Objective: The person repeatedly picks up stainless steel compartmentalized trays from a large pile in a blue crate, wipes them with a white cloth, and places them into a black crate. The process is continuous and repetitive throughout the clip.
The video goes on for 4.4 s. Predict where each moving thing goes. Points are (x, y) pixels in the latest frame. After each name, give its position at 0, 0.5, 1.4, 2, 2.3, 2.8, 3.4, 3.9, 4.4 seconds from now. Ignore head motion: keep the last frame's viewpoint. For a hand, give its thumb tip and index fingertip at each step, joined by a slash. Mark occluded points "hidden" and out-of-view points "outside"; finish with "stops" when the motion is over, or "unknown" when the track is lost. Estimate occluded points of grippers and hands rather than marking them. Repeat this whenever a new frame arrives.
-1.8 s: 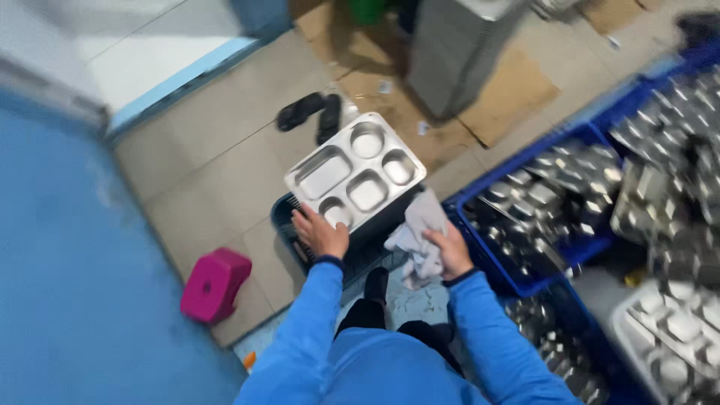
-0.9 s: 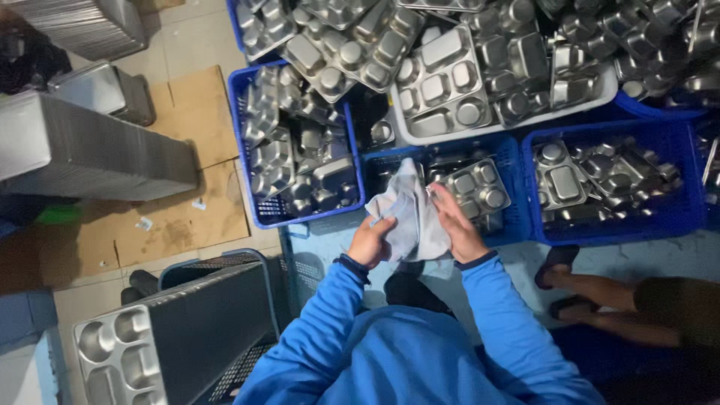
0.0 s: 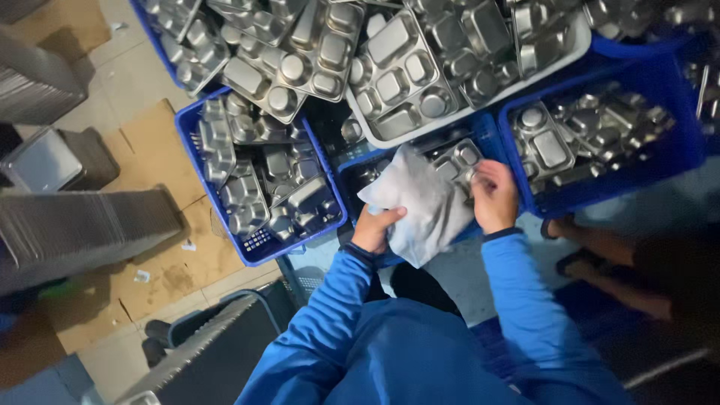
white cloth: (416, 205) (423, 167) (478, 139) (505, 156) (451, 190) (360, 304) (330, 313) (364, 317) (402, 269)
steel compartment tray: (456, 171) (456, 171) (465, 78) (452, 169) (415, 214) (403, 260) (335, 266) (325, 232) (370, 294)
left hand: (404, 213)/(404, 190) (409, 176)/(414, 176) (430, 99)/(416, 81) (427, 189)/(428, 163) (413, 215)/(408, 172) (332, 332)/(387, 246) (312, 328)/(329, 211) (274, 298)/(308, 212) (326, 390)/(337, 264)
right hand: (468, 183)/(472, 164) (444, 185)/(439, 185) (478, 155)/(486, 148) (489, 189)/(483, 179) (435, 224)/(426, 215) (348, 317)/(355, 318) (358, 320)/(349, 301) (359, 309)/(369, 275) (367, 284)/(368, 256)

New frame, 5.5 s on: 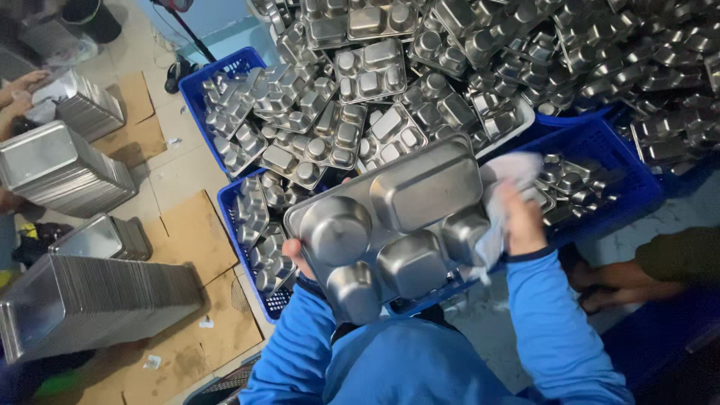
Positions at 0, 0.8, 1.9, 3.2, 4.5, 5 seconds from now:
white cloth: (504, 197) (475, 203) hidden (460, 205) (435, 206) (410, 189)
steel compartment tray: (388, 228) (392, 248) (437, 177) (398, 207) (405, 228) (419, 220)
left hand: (293, 246)/(329, 185) (348, 289)/(365, 215) (390, 271)/(413, 204) (347, 233)/(363, 218) (374, 255)/(374, 211) (367, 233)/(372, 205)
right hand: (513, 187)/(508, 167) (468, 171)/(456, 172) (480, 210)/(471, 196) (453, 223)/(442, 202) (435, 230)/(423, 209) (394, 246)/(408, 195)

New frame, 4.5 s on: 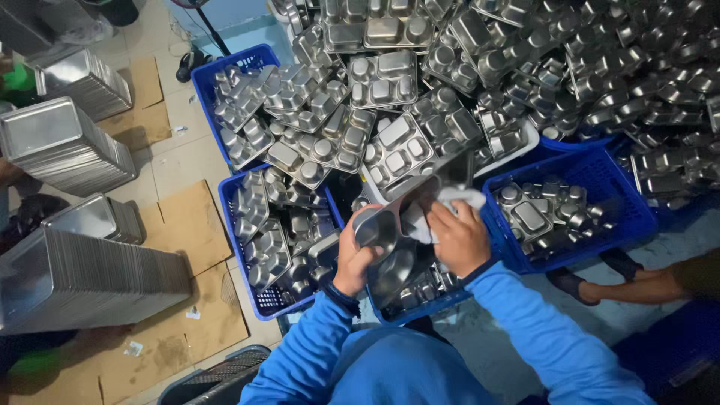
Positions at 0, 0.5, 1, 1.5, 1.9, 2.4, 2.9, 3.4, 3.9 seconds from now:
white cloth: (441, 211) (418, 192) (410, 230) (387, 224) (395, 226) (400, 232) (540, 156) (432, 209) (469, 147)
steel compartment tray: (411, 231) (425, 224) (425, 225) (418, 221) (437, 209) (412, 156) (416, 165) (417, 172) (411, 198)
left hand: (377, 254)/(381, 211) (372, 232)/(379, 205) (373, 241)/(382, 207) (378, 225)/(382, 202) (367, 221)/(383, 190) (369, 199)/(369, 163) (335, 211)/(354, 181) (342, 216)/(354, 187) (359, 225)/(364, 180)
right hand: (439, 235)/(429, 214) (397, 248)/(416, 199) (411, 210)/(409, 199) (369, 285)/(378, 247) (392, 239)/(390, 224) (394, 269)/(395, 246) (491, 182)/(504, 161) (453, 222)/(451, 212) (438, 194)/(463, 141)

